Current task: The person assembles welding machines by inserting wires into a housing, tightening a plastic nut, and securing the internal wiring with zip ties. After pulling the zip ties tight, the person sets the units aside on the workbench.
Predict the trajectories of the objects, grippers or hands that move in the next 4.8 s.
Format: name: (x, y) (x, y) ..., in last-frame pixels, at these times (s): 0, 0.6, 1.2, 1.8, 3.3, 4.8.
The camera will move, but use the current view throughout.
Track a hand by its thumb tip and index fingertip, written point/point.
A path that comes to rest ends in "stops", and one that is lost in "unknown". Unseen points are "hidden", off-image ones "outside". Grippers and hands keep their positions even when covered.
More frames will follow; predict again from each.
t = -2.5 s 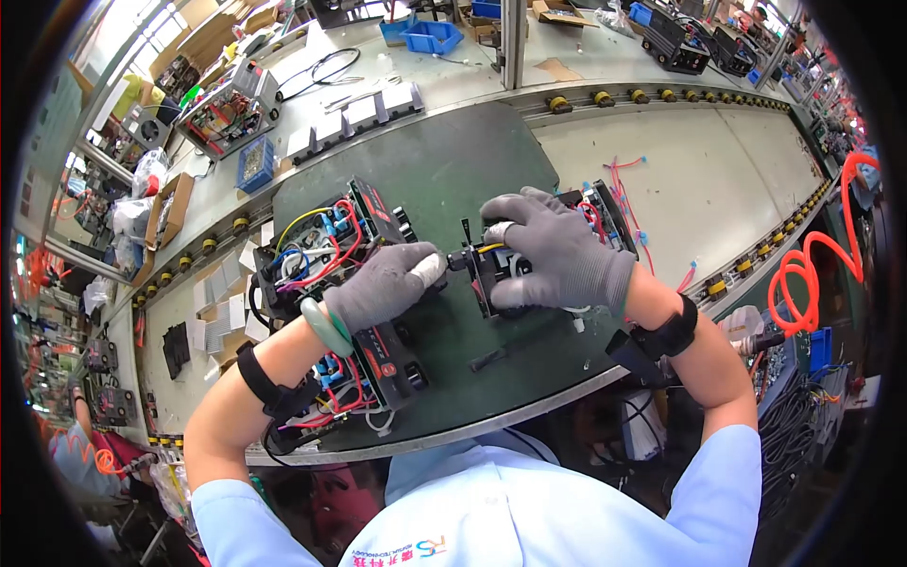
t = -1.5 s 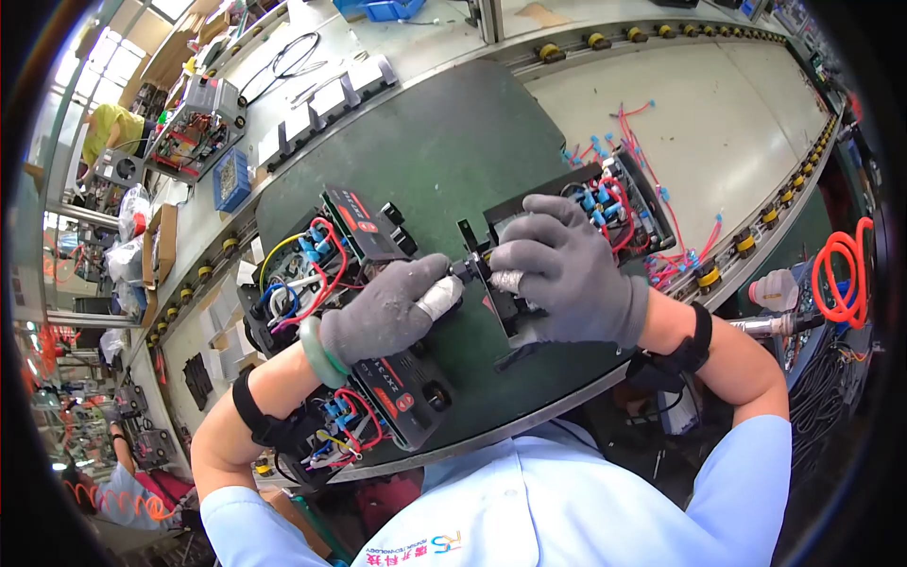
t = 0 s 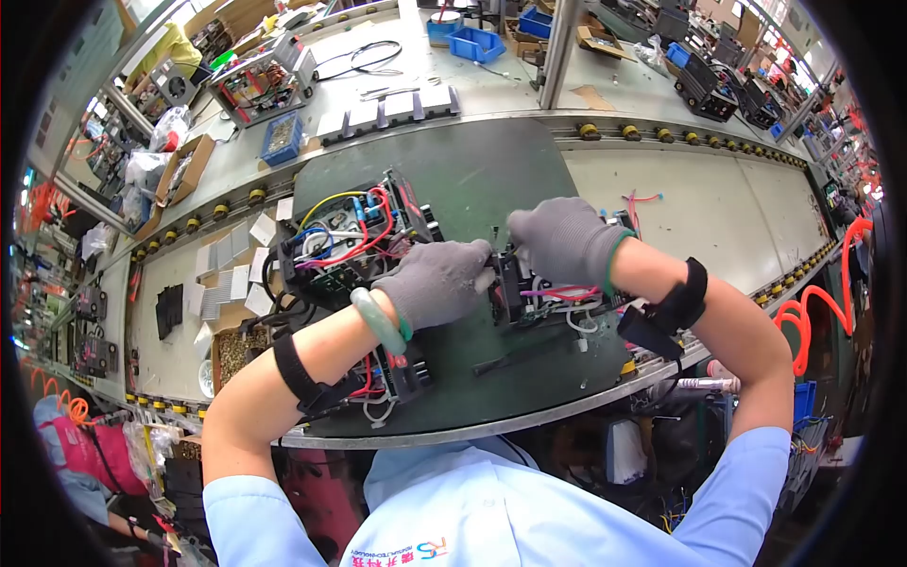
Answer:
black power cord with blue and yellow wires: (495, 259) (567, 235) (556, 218) (507, 195) (540, 203) (540, 221)
left hand: (490, 277)/(473, 269) (533, 239)/(526, 224) (536, 230)/(530, 233) (560, 266)/(562, 247) (568, 204)/(559, 212) (561, 216)/(565, 222)
right hand: (535, 249)/(532, 241) (624, 225)/(568, 225) (564, 218)/(550, 215) (501, 190)/(500, 186) (545, 224)/(525, 230) (581, 202)/(569, 200)

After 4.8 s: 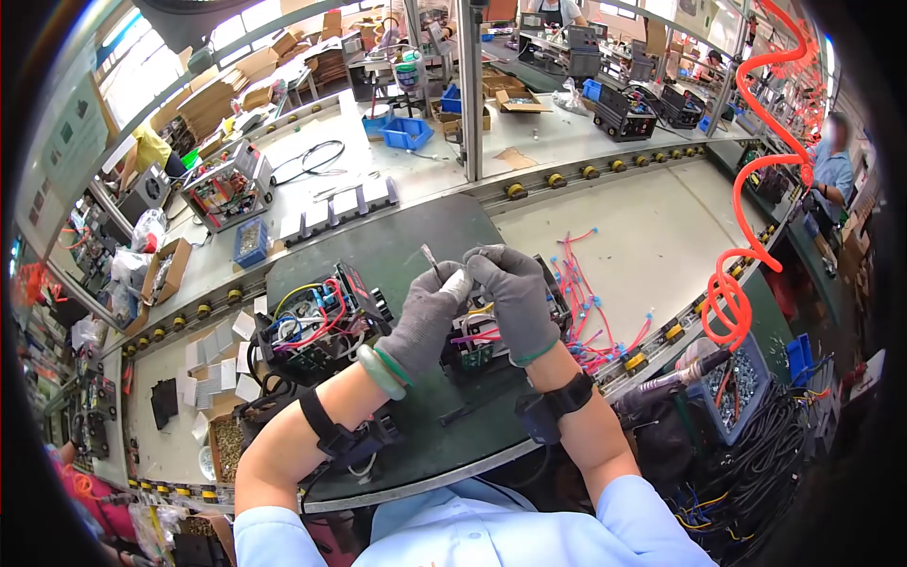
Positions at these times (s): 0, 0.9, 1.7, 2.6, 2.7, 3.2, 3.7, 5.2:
black power cord with blue and yellow wires: (453, 281) (446, 278) (443, 301) (421, 326) stops
left hand: (467, 273)/(473, 277) (461, 277)/(466, 278) (435, 314)/(430, 321) (446, 349)/(435, 367) (444, 351)/(435, 367) (444, 347)/(434, 366) (437, 358)/(429, 370) (443, 355)/(433, 369)
right hand: (473, 258)/(466, 259) (451, 242)/(466, 263) (445, 308)/(442, 305) (483, 340)/(477, 336) (472, 338)/(473, 334) (478, 339)/(482, 328) (474, 338)/(475, 334) (469, 337)/(475, 332)

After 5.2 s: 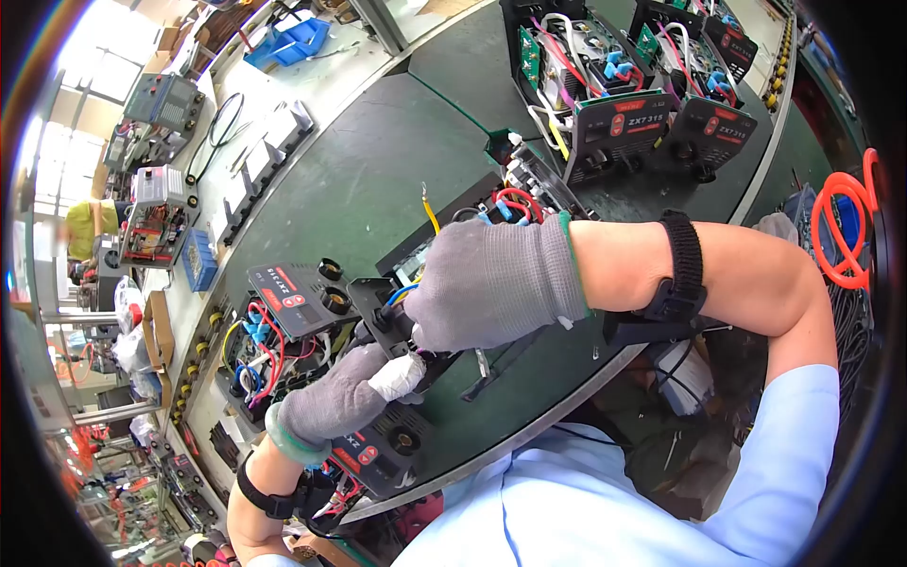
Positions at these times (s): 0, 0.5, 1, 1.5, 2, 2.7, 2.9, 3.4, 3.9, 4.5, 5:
left hand: (418, 377)/(419, 378) (415, 371)/(408, 382) (422, 378)/(426, 372) (418, 367)/(423, 366) (426, 360)/(421, 379) (389, 362)/(372, 356) (423, 365)/(394, 363) (423, 386)/(396, 367) stops
right hand: (450, 326)/(456, 315) (452, 323)/(455, 312) (452, 321)/(458, 311) (452, 324)/(457, 318) (457, 323)/(454, 312) (415, 333)/(394, 315) (443, 359)/(427, 337) (464, 315)/(466, 308) (461, 318)/(459, 311) (456, 316)/(451, 309) (453, 319)/(451, 314)

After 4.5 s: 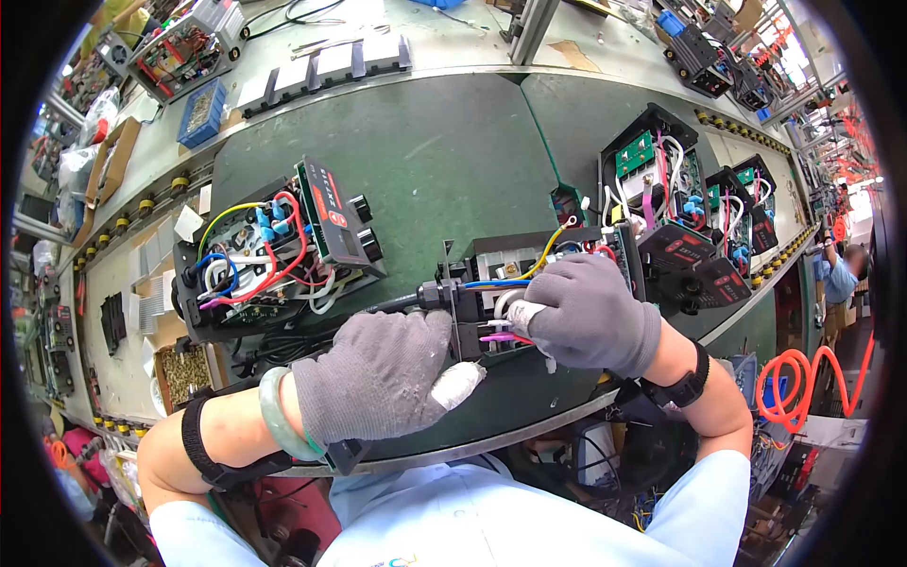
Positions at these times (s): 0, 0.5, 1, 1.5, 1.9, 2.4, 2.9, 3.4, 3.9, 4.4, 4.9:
black power cord with blue and yellow wires: (432, 295) (432, 295) (432, 295) (432, 295) (433, 294) (437, 288) (437, 287) (416, 279) (418, 269) stops
bunch of white zip ties: hidden hidden hidden hidden hidden hidden hidden hidden hidden (641, 441) (340, 504)
left hand: (473, 376)/(427, 345) (471, 377)/(425, 348) (471, 372)/(430, 347) (467, 366)/(434, 343) (414, 319)/(412, 298) (423, 307)/(414, 307) (446, 303)/(439, 330) (432, 303)/(434, 289) outside/(437, 558) (468, 521)/(471, 502) (334, 540)/(336, 533)
right hand: (525, 324)/(525, 317) (523, 326)/(523, 320) (527, 328)/(515, 316) (514, 327)/(521, 322) (538, 347)/(529, 325) (522, 320)/(537, 286) (538, 469)/(562, 445) (662, 480)/(666, 471) (597, 446)/(600, 445) (654, 461)/(655, 459) (344, 524)/(336, 514)

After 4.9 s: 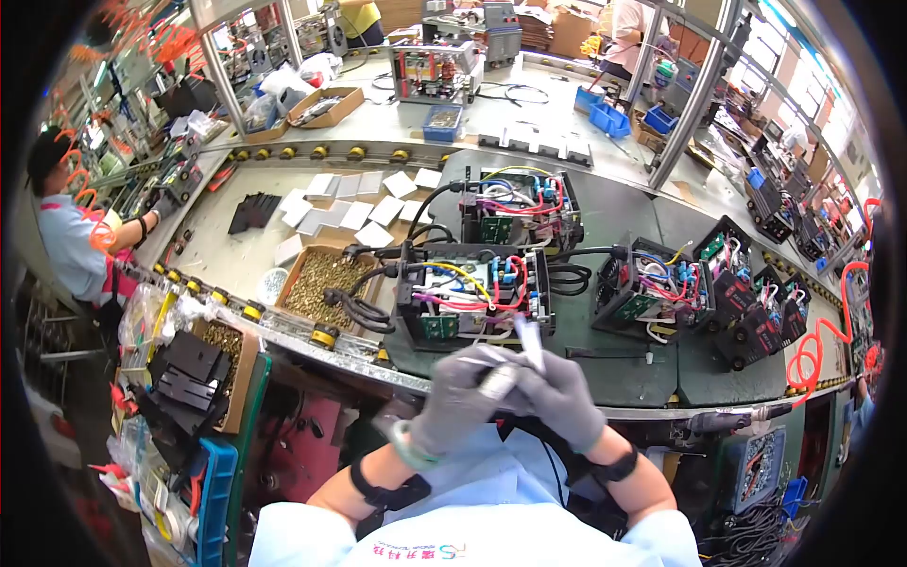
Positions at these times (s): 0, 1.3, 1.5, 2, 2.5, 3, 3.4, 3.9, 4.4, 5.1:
bunch of white zip ties: (530, 346) (538, 371) (536, 363) (516, 323) (521, 324) (489, 345) (540, 325) (529, 324) (519, 309) (564, 389)
white zip tie: hidden (489, 348) (490, 343) (479, 321) (485, 317) (489, 310) (487, 323) (487, 327) (488, 323) (494, 357)
left hand: (513, 372)/(522, 362) (477, 315)/(478, 299) (484, 310)/(486, 300) (479, 302)/(480, 295) (471, 292)/(477, 263) (493, 298)/(493, 288) (487, 309)/(492, 304) (484, 309)/(492, 305) (485, 311)/(493, 306) (482, 321)/(501, 310)
right hand: (517, 372)/(506, 369) (512, 380)/(491, 374) (508, 374)/(490, 370) (485, 337)/(468, 330) (494, 337)/(476, 332) (500, 346)/(503, 311) (504, 340)/(491, 331) (492, 337)/(487, 340) (498, 318)/(484, 328) (544, 405)/(536, 400)

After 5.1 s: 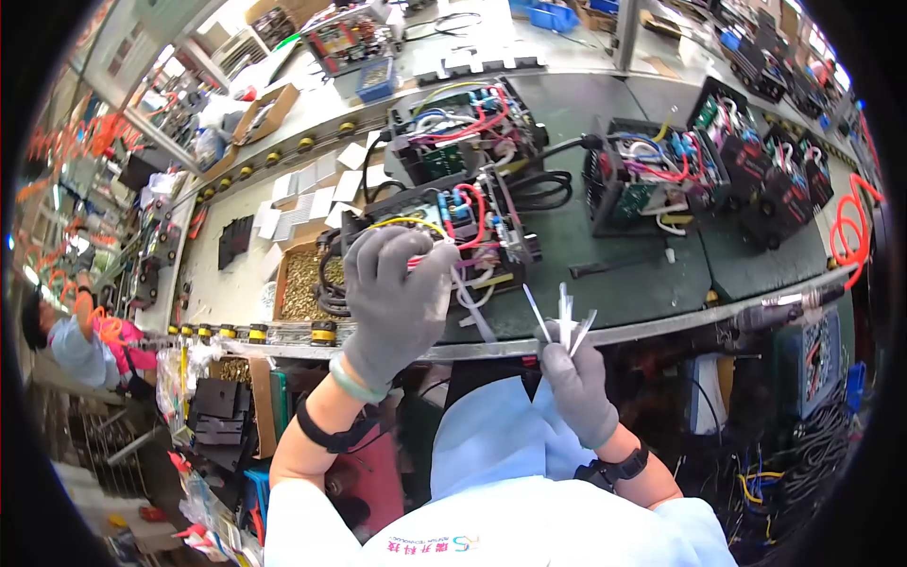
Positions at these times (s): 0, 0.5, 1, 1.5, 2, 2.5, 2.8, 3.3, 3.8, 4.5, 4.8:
bunch of white zip ties: (568, 323) (562, 296) (535, 287) (491, 285) (482, 281) (499, 251) (498, 247) (520, 285) (539, 266) (533, 259) (521, 252)
white zip tie: (537, 313) (511, 292) (486, 297) (474, 259) (469, 275) (466, 296) (446, 288) (481, 332) (486, 320) stops
left hand: (438, 272)/(449, 254) (474, 256)/(483, 235) (475, 254)/(474, 238) (485, 249)/(486, 238) (481, 248)/(481, 235) (489, 259)/(485, 240) (474, 259)/(480, 241) (497, 275)/(479, 273) (488, 266)/(490, 264) (492, 276)/(495, 266) (485, 271)/(490, 267)
right hand: (547, 348)/(539, 343) (531, 318)/(522, 314) (509, 308)/(496, 299) (488, 282)/(496, 255) (478, 289)/(487, 267) (475, 272)/(467, 281) (473, 268)/(469, 283) (518, 301)/(506, 283) (508, 280)/(500, 281) (495, 265)/(482, 272) (497, 273)/(489, 287)

